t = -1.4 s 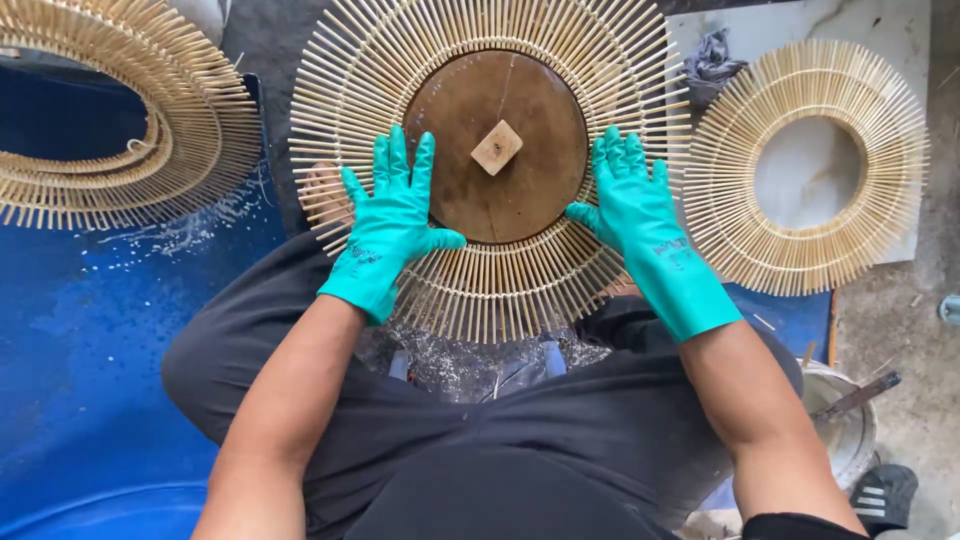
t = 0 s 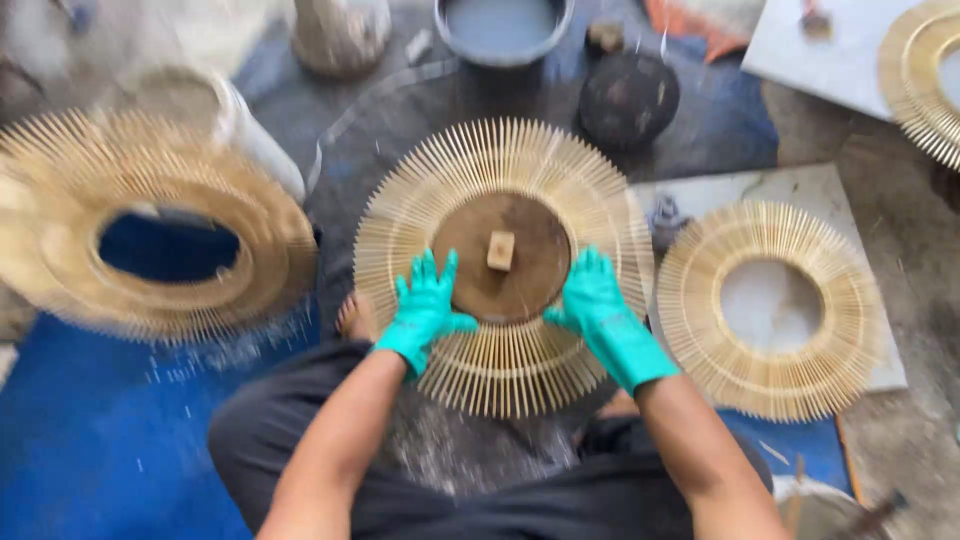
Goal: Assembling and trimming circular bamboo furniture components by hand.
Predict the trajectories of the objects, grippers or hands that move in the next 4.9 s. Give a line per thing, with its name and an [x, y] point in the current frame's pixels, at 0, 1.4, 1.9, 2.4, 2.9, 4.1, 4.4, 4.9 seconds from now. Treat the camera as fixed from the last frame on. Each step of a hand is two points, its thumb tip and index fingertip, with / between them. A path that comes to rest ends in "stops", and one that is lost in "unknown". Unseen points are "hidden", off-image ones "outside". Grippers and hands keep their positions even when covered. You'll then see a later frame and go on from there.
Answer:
large bamboo sunburst frame with wooden center disc: [501, 258] [484, 266] [490, 181] [468, 270] [477, 272] [509, 262] [480, 253] [493, 249]
long dark metal knife: [867, 521] [867, 521] [867, 521] [867, 521] [867, 521] outside [855, 496] [663, 305]
thin flat wooden stick: [795, 498] [795, 498] [795, 498] [795, 498] hidden [778, 522] [819, 476] [637, 300]
left hand: [476, 328]/[451, 253] [472, 236]/[455, 238] [396, 184]/[427, 203] [311, 275]/[339, 275] [321, 294]/[345, 296] [507, 319]/[495, 257] [468, 308]/[477, 265] [496, 307]/[483, 263]
right hand: [550, 317]/[579, 256] [666, 264]/[639, 263] [627, 244]/[607, 256] [611, 263]/[610, 269] [619, 257]/[617, 262] [765, 535]/outside [823, 504]/[805, 515] [648, 318]/[656, 319]

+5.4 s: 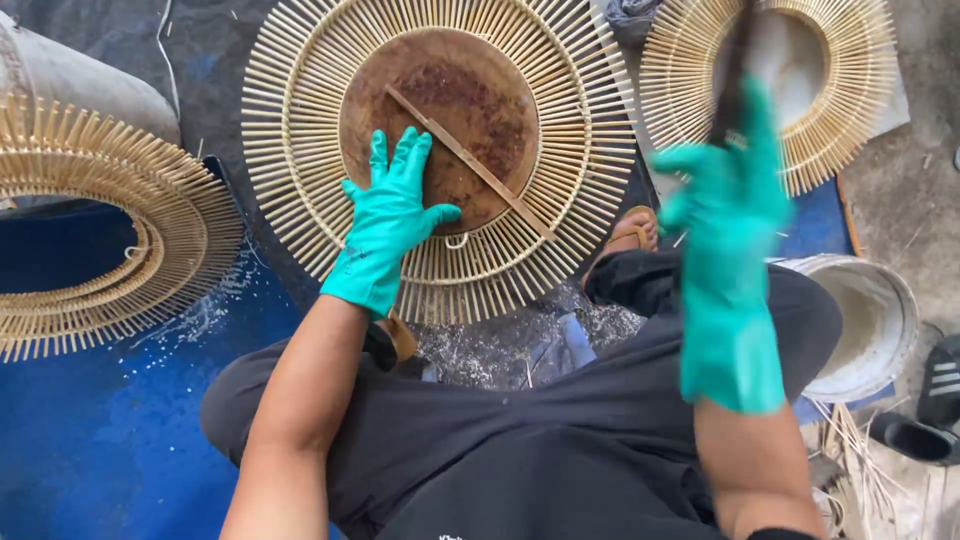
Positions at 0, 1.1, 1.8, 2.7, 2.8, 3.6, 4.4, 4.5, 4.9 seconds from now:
large bamboo sunburst frame with wooden center disc: [439, 132] [429, 143] [436, 150] [429, 151] [433, 159] [434, 153] [435, 157] [436, 162] [432, 154]
long dark metal knife: [729, 98] [607, 321] [620, 327] [628, 281] [626, 317] [633, 265] [639, 309] [632, 292] [632, 299]
thin flat wooden stick: [468, 159] [453, 176] [450, 186] [419, 160] [419, 174] [423, 160] [425, 161] [429, 164] [426, 156]
left hand: [458, 218]/[424, 136] [458, 220]/[422, 135] [439, 230]/[430, 143] [459, 211]/[416, 132] [457, 213]/[418, 134] [472, 206]/[427, 130] [474, 212]/[430, 128] stops
right hand: [689, 152]/[745, 91] [610, 276]/[607, 254] [619, 287]/[610, 260] [559, 259]/[555, 243] [554, 273]/[548, 257] [624, 255]/[657, 205] [644, 278]/[636, 250] [640, 267]/[643, 237] [633, 268]/[626, 239]

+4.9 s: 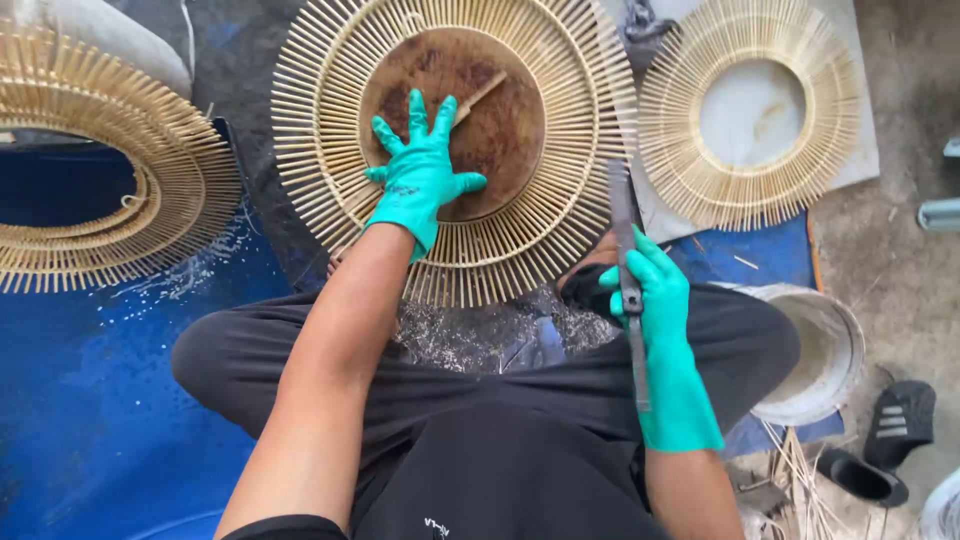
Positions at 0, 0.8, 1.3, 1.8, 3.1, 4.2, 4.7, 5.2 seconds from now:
long dark metal knife: [630, 282] [573, 292] [627, 278] [623, 274] [616, 302] [734, 270] [671, 254] [683, 280]
thin flat wooden stick: [446, 126] [452, 128] [452, 128] [454, 132] [454, 135] [443, 147] [442, 135] [438, 141]
left hand: [485, 189]/[452, 95] [489, 189]/[454, 101] [488, 189]/[457, 100] [481, 196]/[465, 106] [477, 198]/[466, 110] [455, 207]/[460, 122] [482, 189]/[437, 102] [474, 192]/[439, 115]
right hand: [633, 256]/[627, 229] [578, 269]/[578, 243] [636, 253]/[631, 233] [630, 249]/[629, 227] [623, 272]/[624, 248] [718, 274]/[711, 258] [603, 225]/[601, 213] [602, 229]/[597, 219]

